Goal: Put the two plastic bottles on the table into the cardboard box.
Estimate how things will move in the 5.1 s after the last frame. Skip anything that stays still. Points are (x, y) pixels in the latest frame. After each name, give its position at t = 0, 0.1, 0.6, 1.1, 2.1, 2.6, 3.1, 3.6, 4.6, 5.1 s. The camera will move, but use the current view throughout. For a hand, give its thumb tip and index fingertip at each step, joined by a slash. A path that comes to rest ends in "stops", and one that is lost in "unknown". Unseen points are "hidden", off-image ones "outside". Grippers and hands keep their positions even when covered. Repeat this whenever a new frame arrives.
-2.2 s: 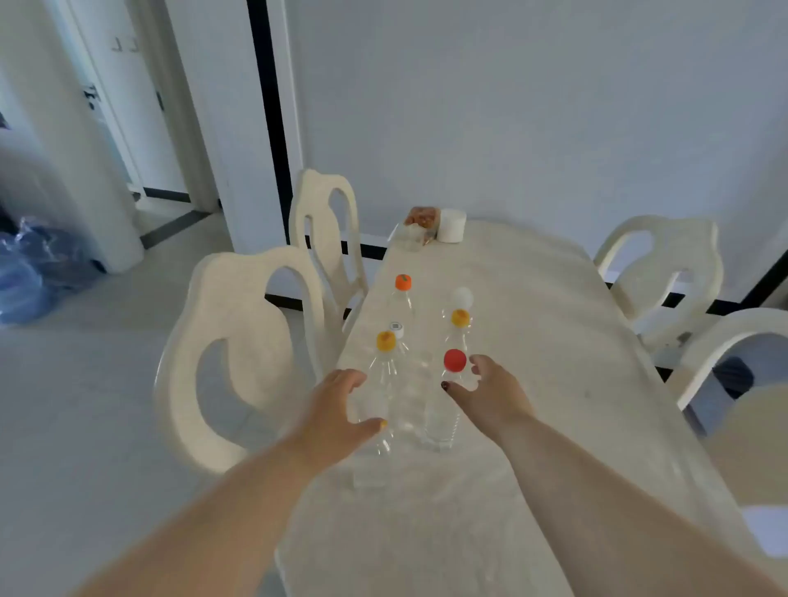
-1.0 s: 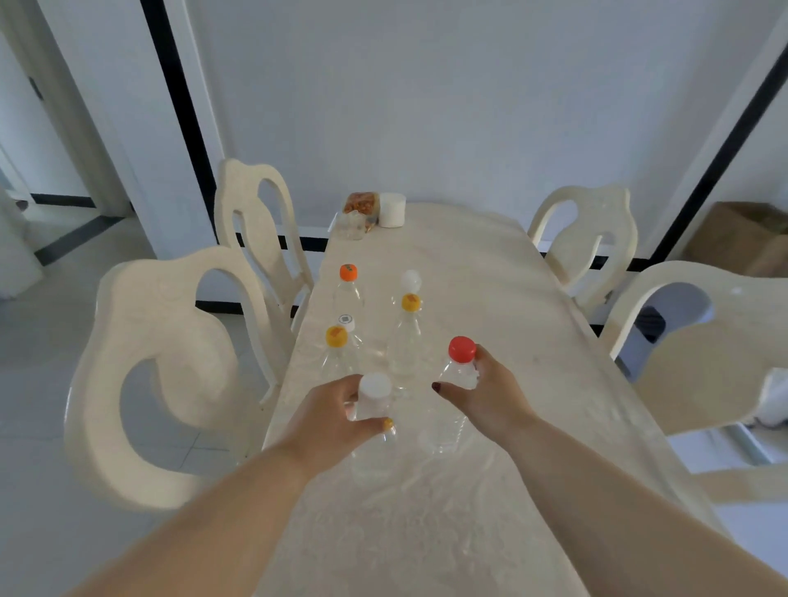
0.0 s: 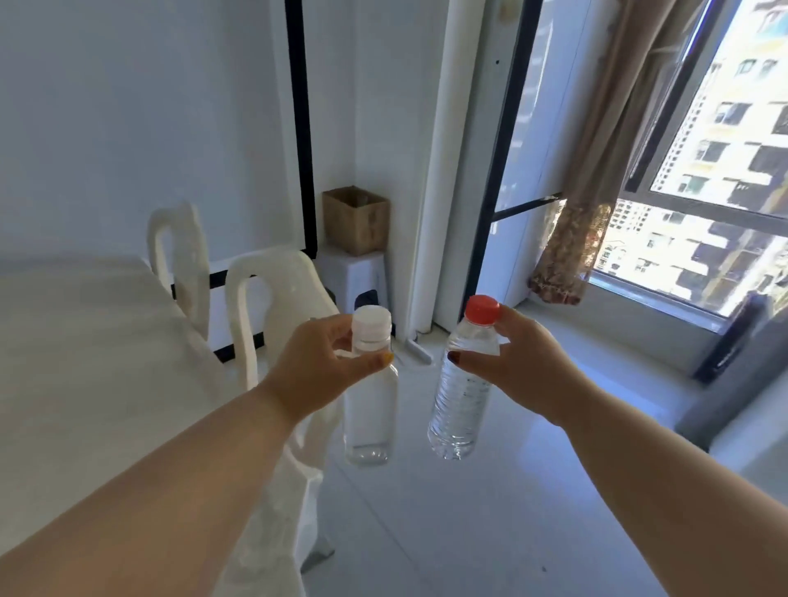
clear square bottle with plain white cap: (371, 391) (423, 365) (471, 270) (441, 205) (376, 149) (350, 168) (343, 196) (342, 204) stops
ribbed clear bottle with red cap: (464, 382) (508, 361) (526, 276) (477, 206) (392, 148) (364, 171) (356, 198) (354, 205) (353, 205) (355, 197)
left hand: (389, 359)/(385, 334) (436, 337)/(432, 315) (484, 253)/(475, 241) (449, 194)/(441, 190) (378, 143)/(373, 143) (352, 165)/(347, 164) (345, 194)/(340, 192) (342, 202)/(339, 199) (336, 202)/(337, 200) (340, 191)/(334, 186)
right hand: (455, 355)/(460, 323) (495, 338)/(499, 307) (518, 260)/(520, 243) (470, 198)/(474, 188) (387, 144)/(390, 138) (358, 170)/(360, 164) (352, 199)/(351, 193) (351, 206)/(349, 201) (352, 202)/(352, 200) (352, 194)/(352, 189)

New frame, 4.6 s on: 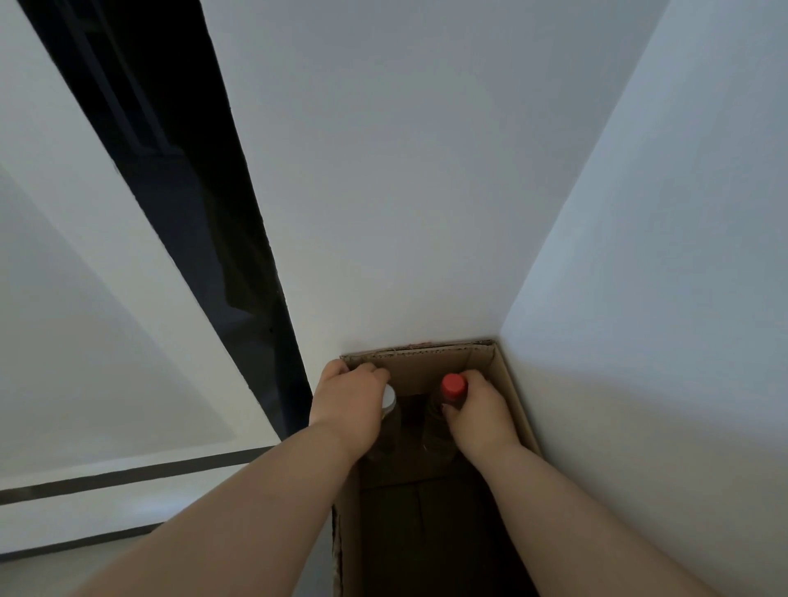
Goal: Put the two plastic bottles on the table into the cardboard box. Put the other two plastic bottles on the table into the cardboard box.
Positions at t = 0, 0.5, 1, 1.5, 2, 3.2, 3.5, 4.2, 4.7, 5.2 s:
clear square bottle with plain white cap: (387, 425) (378, 439) stops
left hand: (378, 395)/(391, 373) (381, 406)/(377, 355) outside/(141, 536) unknown
right hand: (445, 405)/(452, 383) (442, 413)/(464, 365) outside/(458, 579) unknown

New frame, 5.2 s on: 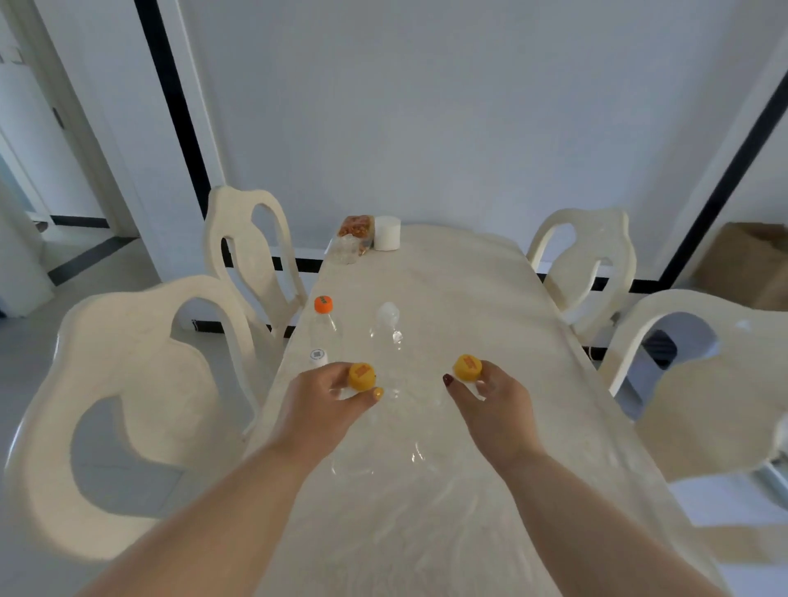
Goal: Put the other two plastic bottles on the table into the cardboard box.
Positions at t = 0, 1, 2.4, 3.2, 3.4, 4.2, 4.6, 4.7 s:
clear bottle with yellow cap: (355, 431) outside outside outside outside (756, 265) stops
clear bottle with yellow cap: (443, 416) outside outside outside outside (783, 265) stops
left hand: (380, 390)/(374, 377) outside outside outside outside (763, 251)/(756, 250) stops
right hand: (448, 378)/(456, 381) outside outside outside outside outside stops

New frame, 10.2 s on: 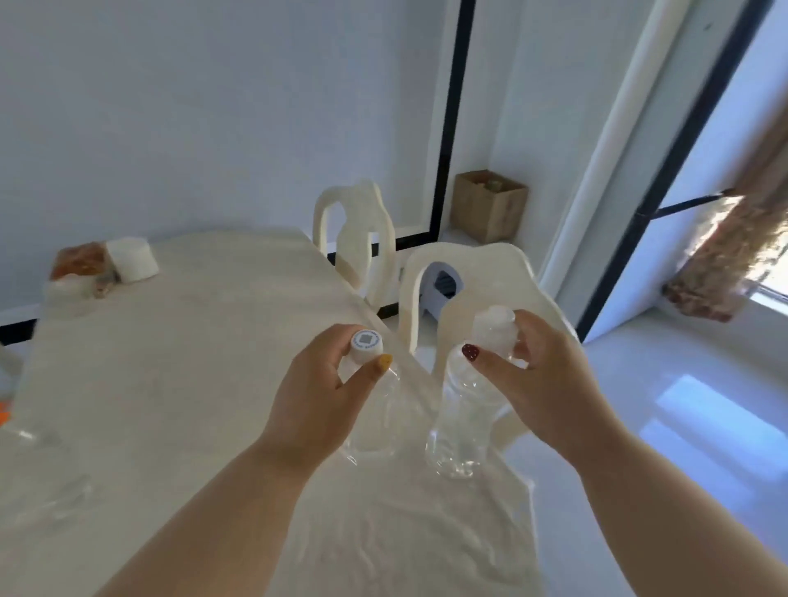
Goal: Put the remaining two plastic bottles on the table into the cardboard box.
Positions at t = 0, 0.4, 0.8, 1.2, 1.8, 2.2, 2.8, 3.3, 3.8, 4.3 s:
clear bottle with QR-printed white cap: (368, 400) (708, 399) outside (741, 230) (630, 156) (563, 135) (514, 146) (501, 188) (497, 203) (499, 199)
clear bottle with wide translucent cap: (473, 394) outside outside (787, 251) (660, 165) (588, 142) (525, 148) (508, 187) (508, 201) (507, 202)
left hand: (385, 356)/(380, 348) (749, 345)/(729, 342) outside (772, 198)/(758, 201) (632, 141)/(626, 140) (560, 125)/(557, 122) (515, 144)/(515, 138) (500, 184)/(497, 185) (490, 198)/(491, 200) (492, 199)/(494, 195)
right hand: (468, 351)/(480, 345) outside outside outside (660, 144)/(659, 145) (586, 127)/(592, 128) (523, 140)/(525, 138) (505, 180)/(509, 180) (507, 193)/(507, 195) (508, 197)/(505, 199)

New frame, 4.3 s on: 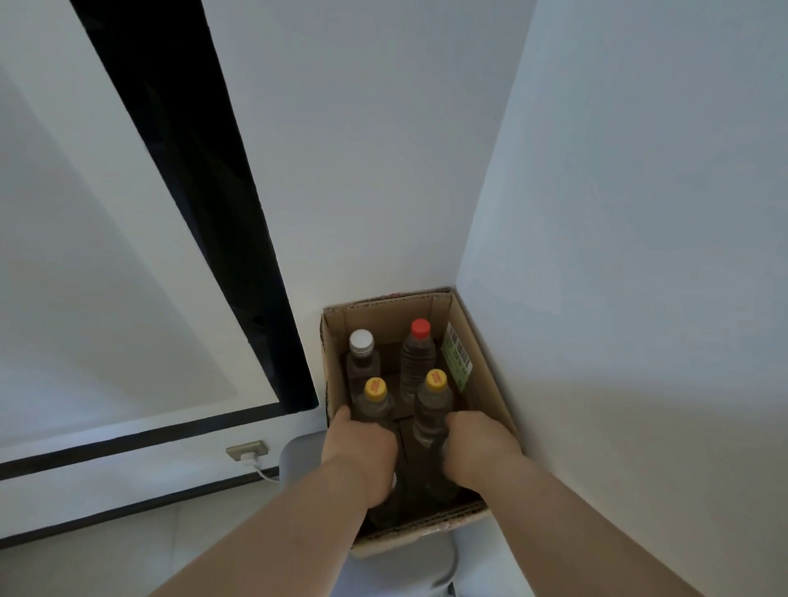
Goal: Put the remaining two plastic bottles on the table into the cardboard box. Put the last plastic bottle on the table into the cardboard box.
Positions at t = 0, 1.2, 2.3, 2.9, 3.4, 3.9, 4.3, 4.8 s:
clear bottle with QR-printed white cap: (388, 492) (378, 522) hidden hidden hidden hidden hidden hidden
clear bottle with wide translucent cap: (443, 468) (465, 486) (465, 486) hidden hidden hidden hidden hidden
left hand: (377, 465)/(376, 468) (383, 451)/(368, 375) unknown
right hand: (450, 455)/(445, 442) (439, 429)/(438, 388) unknown

